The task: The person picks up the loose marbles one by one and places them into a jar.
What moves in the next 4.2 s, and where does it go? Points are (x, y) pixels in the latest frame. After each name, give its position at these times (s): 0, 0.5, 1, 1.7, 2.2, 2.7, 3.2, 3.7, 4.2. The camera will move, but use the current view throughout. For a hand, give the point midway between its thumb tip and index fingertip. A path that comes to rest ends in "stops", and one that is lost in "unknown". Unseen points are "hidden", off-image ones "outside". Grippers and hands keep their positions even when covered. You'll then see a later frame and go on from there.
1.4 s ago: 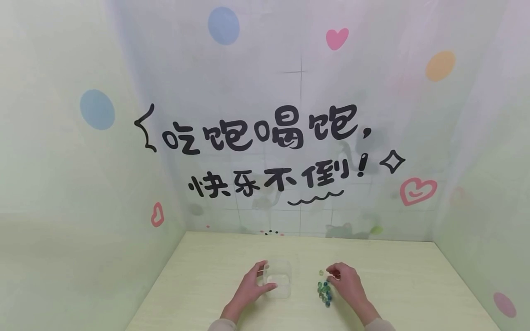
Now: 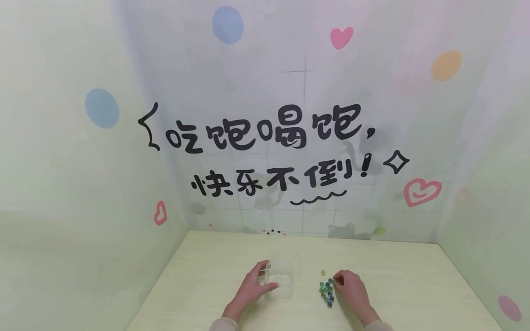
light green glass marble: (335, 280) (335, 280) (336, 280) (337, 279) (335, 278) (331, 276) (327, 275) (323, 274) (316, 272)
right hand: (328, 282) (328, 282) (329, 281) (330, 279) (328, 278) (325, 276) (320, 275) (316, 273) (309, 271)

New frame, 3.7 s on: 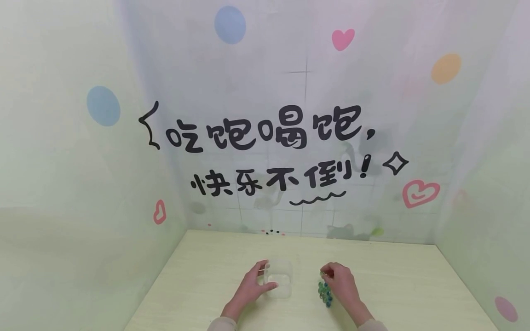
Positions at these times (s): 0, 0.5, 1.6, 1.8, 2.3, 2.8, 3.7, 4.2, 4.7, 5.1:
light green glass marble: (322, 274) (316, 272) (303, 271) (301, 271) (296, 273) (291, 275) (278, 294) stops
right hand: (315, 274) (308, 271) (295, 272) (293, 272) (288, 273) (283, 275) (283, 275) (291, 275) (299, 279) (307, 284)

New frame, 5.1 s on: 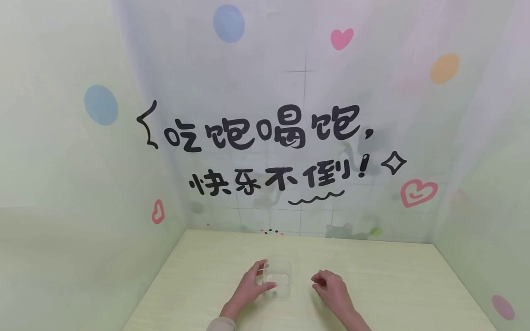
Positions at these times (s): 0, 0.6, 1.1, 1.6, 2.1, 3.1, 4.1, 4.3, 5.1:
dark blue glass marble: hidden hidden hidden hidden (327, 303) (326, 303) (318, 297) (315, 297) (309, 286)
right hand: (305, 283) (314, 291) (316, 295) (318, 300) (319, 303) (319, 305) (311, 297) (308, 296) (301, 286)

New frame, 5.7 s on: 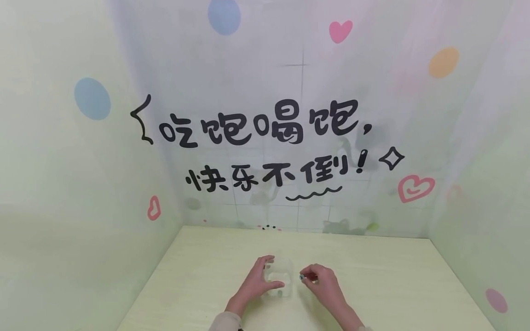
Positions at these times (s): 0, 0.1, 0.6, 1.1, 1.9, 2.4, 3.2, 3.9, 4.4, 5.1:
dark blue glass marble: (301, 277) (300, 276) (293, 273) (291, 273) (290, 273) (290, 273) (290, 273) (281, 273) stops
right hand: (294, 276) (292, 276) (285, 272) (283, 273) (282, 272) (281, 273) (281, 273) (283, 272) (288, 272) (296, 271)

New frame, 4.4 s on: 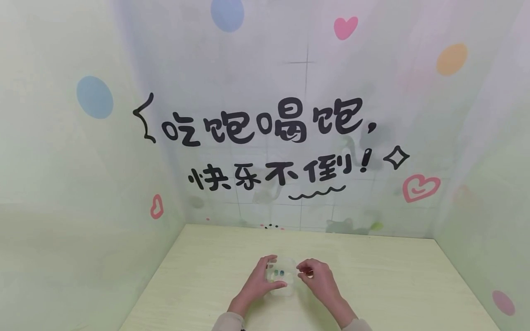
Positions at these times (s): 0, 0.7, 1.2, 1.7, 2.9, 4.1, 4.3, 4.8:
right hand: (291, 272) (299, 271) (308, 268) (315, 267) (321, 270) stops

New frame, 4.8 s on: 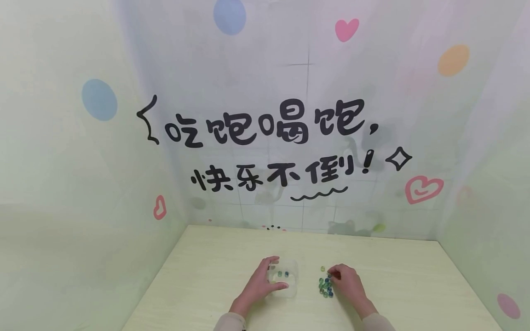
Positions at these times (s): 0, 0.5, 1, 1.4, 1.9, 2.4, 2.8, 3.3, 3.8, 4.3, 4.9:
teal glass marble: (330, 275) (330, 275) (330, 275) (330, 275) (329, 274) (323, 271) (316, 270) (309, 270) (304, 270) (299, 271) (296, 273)
right hand: (323, 276) (323, 276) (323, 276) (324, 274) (323, 273) (316, 271) (308, 271) (300, 271) (296, 270) (292, 270) (288, 273)

